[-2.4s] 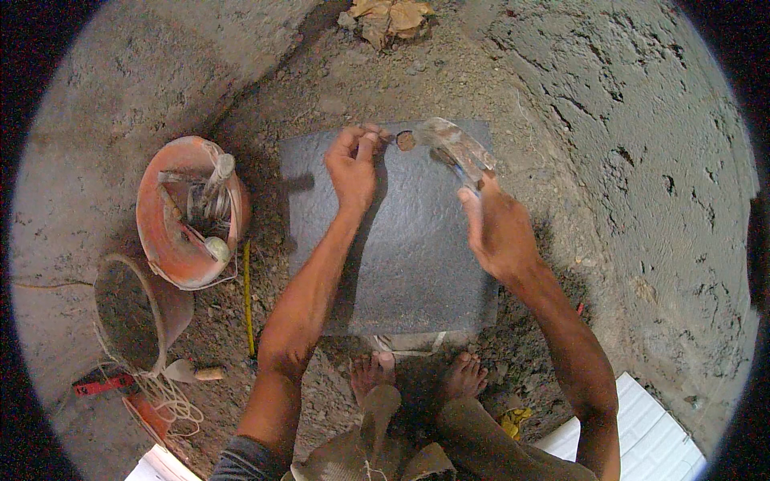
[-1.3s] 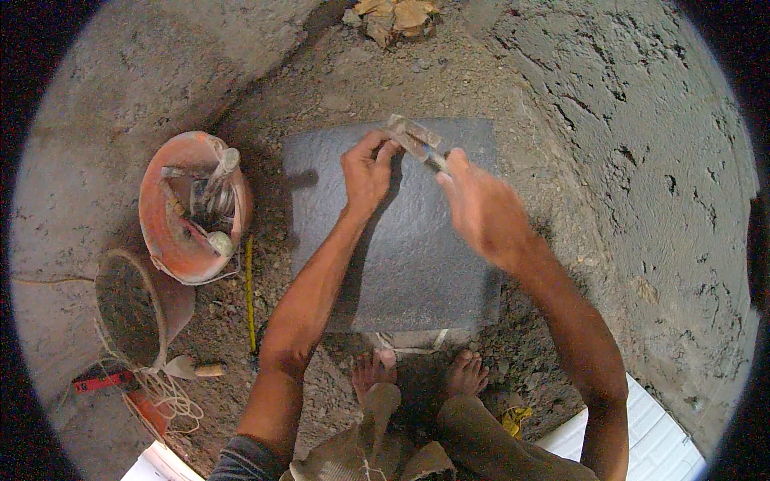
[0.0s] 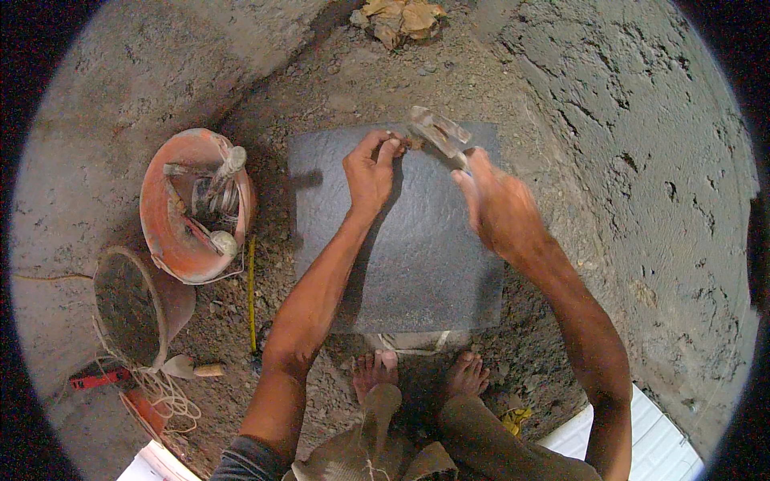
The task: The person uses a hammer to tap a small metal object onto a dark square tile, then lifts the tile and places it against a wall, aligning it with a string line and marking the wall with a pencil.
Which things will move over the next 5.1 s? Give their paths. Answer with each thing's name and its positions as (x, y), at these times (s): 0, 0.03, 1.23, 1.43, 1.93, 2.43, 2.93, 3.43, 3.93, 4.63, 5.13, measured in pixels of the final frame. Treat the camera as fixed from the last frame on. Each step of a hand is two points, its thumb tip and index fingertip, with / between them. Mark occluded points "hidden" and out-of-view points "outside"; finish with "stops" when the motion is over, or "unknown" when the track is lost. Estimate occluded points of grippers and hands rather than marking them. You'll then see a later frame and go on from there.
claw hammer with blue handle: (452, 150) (453, 149) (446, 135) (453, 138) (450, 137) (445, 130) (443, 127) (424, 141) (449, 130) (439, 131) (417, 127)
right hand: (460, 179)/(473, 164) (460, 179)/(472, 164) (453, 164)/(467, 151) (459, 167)/(473, 154) (460, 169)/(470, 155) (453, 162)/(463, 142) (455, 157)/(464, 140) (445, 165)/(454, 147) (458, 160)/(470, 145) (450, 160)/(463, 147) (435, 149)/(450, 138)

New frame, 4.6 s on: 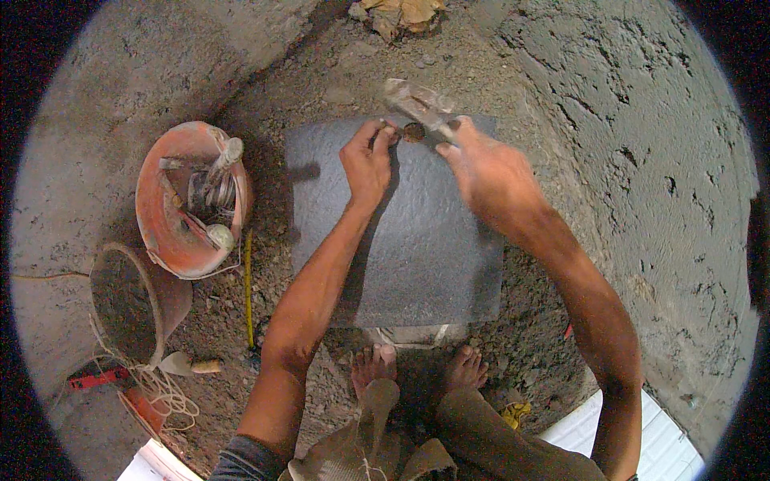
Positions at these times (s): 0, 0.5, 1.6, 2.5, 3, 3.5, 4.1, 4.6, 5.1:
claw hammer with blue handle: (437, 124) (414, 120) (441, 118) (423, 124) (434, 123) (418, 129) (440, 122) (437, 117) (418, 117)
right hand: (448, 152)/(461, 139) (433, 142)/(448, 131) (454, 141)/(467, 135) (440, 145)/(453, 136) (447, 145)/(461, 139) (437, 149)/(450, 137) (451, 145)/(464, 138) (447, 140)/(461, 133) (436, 139)/(452, 131)

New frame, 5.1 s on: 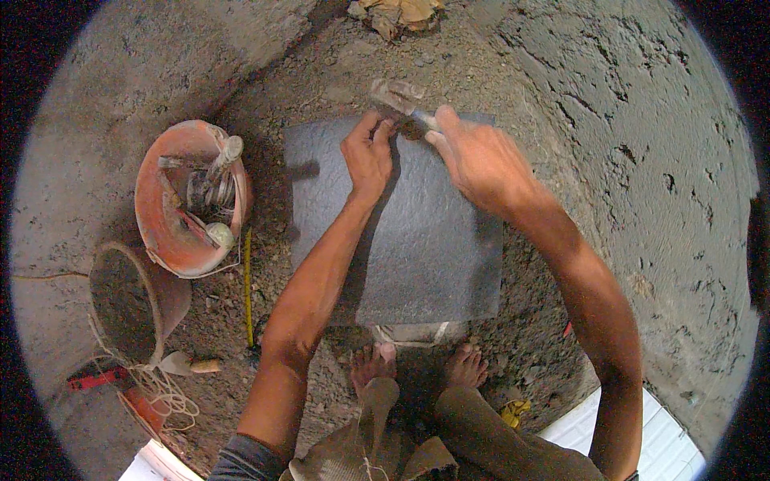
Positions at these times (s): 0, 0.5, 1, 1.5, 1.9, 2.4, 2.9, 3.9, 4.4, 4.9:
claw hammer with blue handle: (417, 115) (417, 103) (412, 111) (410, 92) (409, 88) (410, 95) (433, 100) (438, 95) (418, 99) (429, 97)
right hand: (435, 137)/(451, 129) (431, 128)/(447, 119) (429, 129)/(444, 119) (427, 117)/(442, 110) (425, 110)/(444, 106) (429, 120)/(443, 114) (446, 120)/(460, 115) (451, 116)/(467, 114) (438, 119)/(451, 113) (444, 117)/(462, 114)

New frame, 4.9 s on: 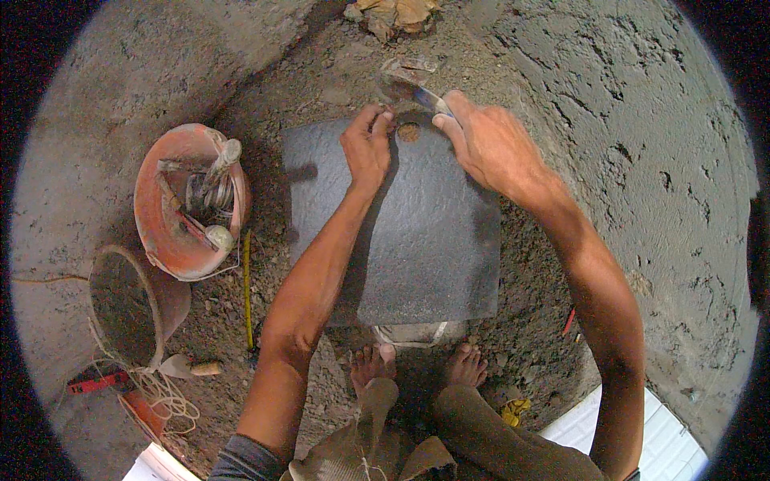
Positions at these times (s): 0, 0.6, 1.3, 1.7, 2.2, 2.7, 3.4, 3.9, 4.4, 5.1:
claw hammer with blue handle: (426, 99) (413, 89) (426, 96) (423, 93) (420, 94) (414, 98) (424, 96) (413, 98) (406, 92) (404, 86)
right hand: (440, 118)/(458, 114) (429, 112)/(444, 105) (440, 117)/(456, 112) (435, 114)/(453, 109) (434, 114)/(449, 109) (430, 116)/(445, 108) (438, 113)/(454, 111) (429, 118)/(445, 112) (423, 115)/(437, 110) (421, 107)/(435, 101)

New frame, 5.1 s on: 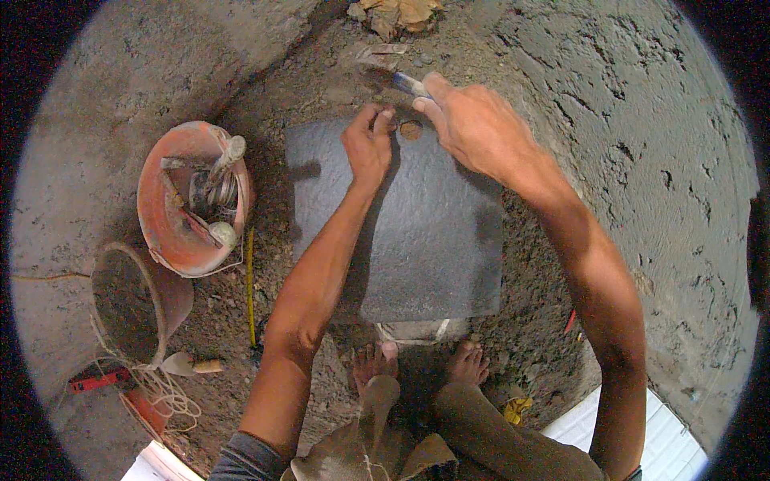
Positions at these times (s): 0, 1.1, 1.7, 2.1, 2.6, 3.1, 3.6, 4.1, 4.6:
claw hammer with blue handle: (407, 84) (425, 96) (422, 98) (420, 109) (452, 102) (444, 98) (422, 82) (430, 90) (424, 89)
right hand: (424, 105)/(438, 99) (444, 117)/(457, 113) (437, 116)/(451, 111) (436, 124)/(450, 119) (461, 122)/(475, 118) (455, 116)/(470, 115) (435, 99)/(449, 97) (443, 106)/(458, 104) (439, 107)/(451, 104)

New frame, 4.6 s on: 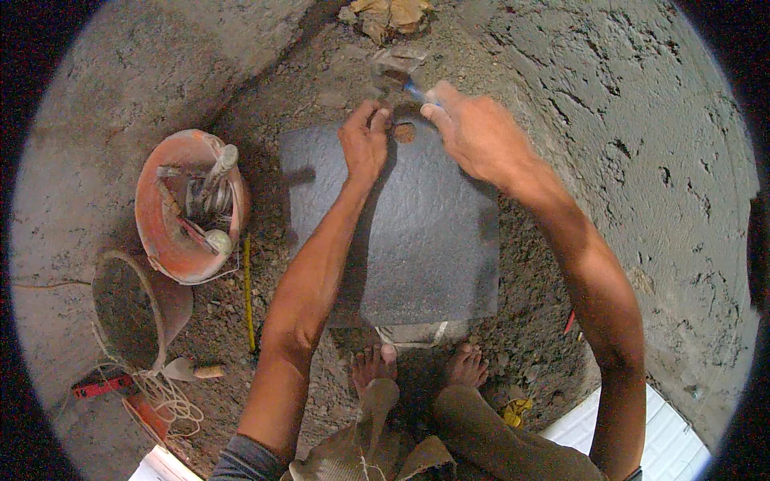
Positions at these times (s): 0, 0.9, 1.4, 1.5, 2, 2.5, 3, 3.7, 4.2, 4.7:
claw hammer with blue handle: (416, 91) (421, 92) (419, 90) (418, 84) (418, 90) (424, 81) (445, 89) (445, 92) (506, 152) (544, 232)
small metal nail: (389, 112) (392, 111) (391, 111) (392, 110) (393, 109) (397, 108) (398, 109) (400, 111) (365, 148) hidden
left hand: (383, 110)/(384, 109) (387, 110)/(386, 109) (388, 108)/(389, 108) (387, 107)/(389, 108) (388, 108)/(387, 110) (394, 106)/(393, 106) (392, 104)/(393, 105) (396, 109)/(396, 110) (348, 141)/(354, 146) (300, 249)/(295, 243)
right hand: (431, 109)/(444, 106) (435, 110)/(452, 108) (433, 107)/(450, 105) (431, 103)/(447, 102) (433, 103)/(446, 102) (432, 97)/(445, 95) (453, 103)/(468, 107) (455, 109)/(468, 112) (505, 170)/(515, 167) (540, 243)/(557, 238)

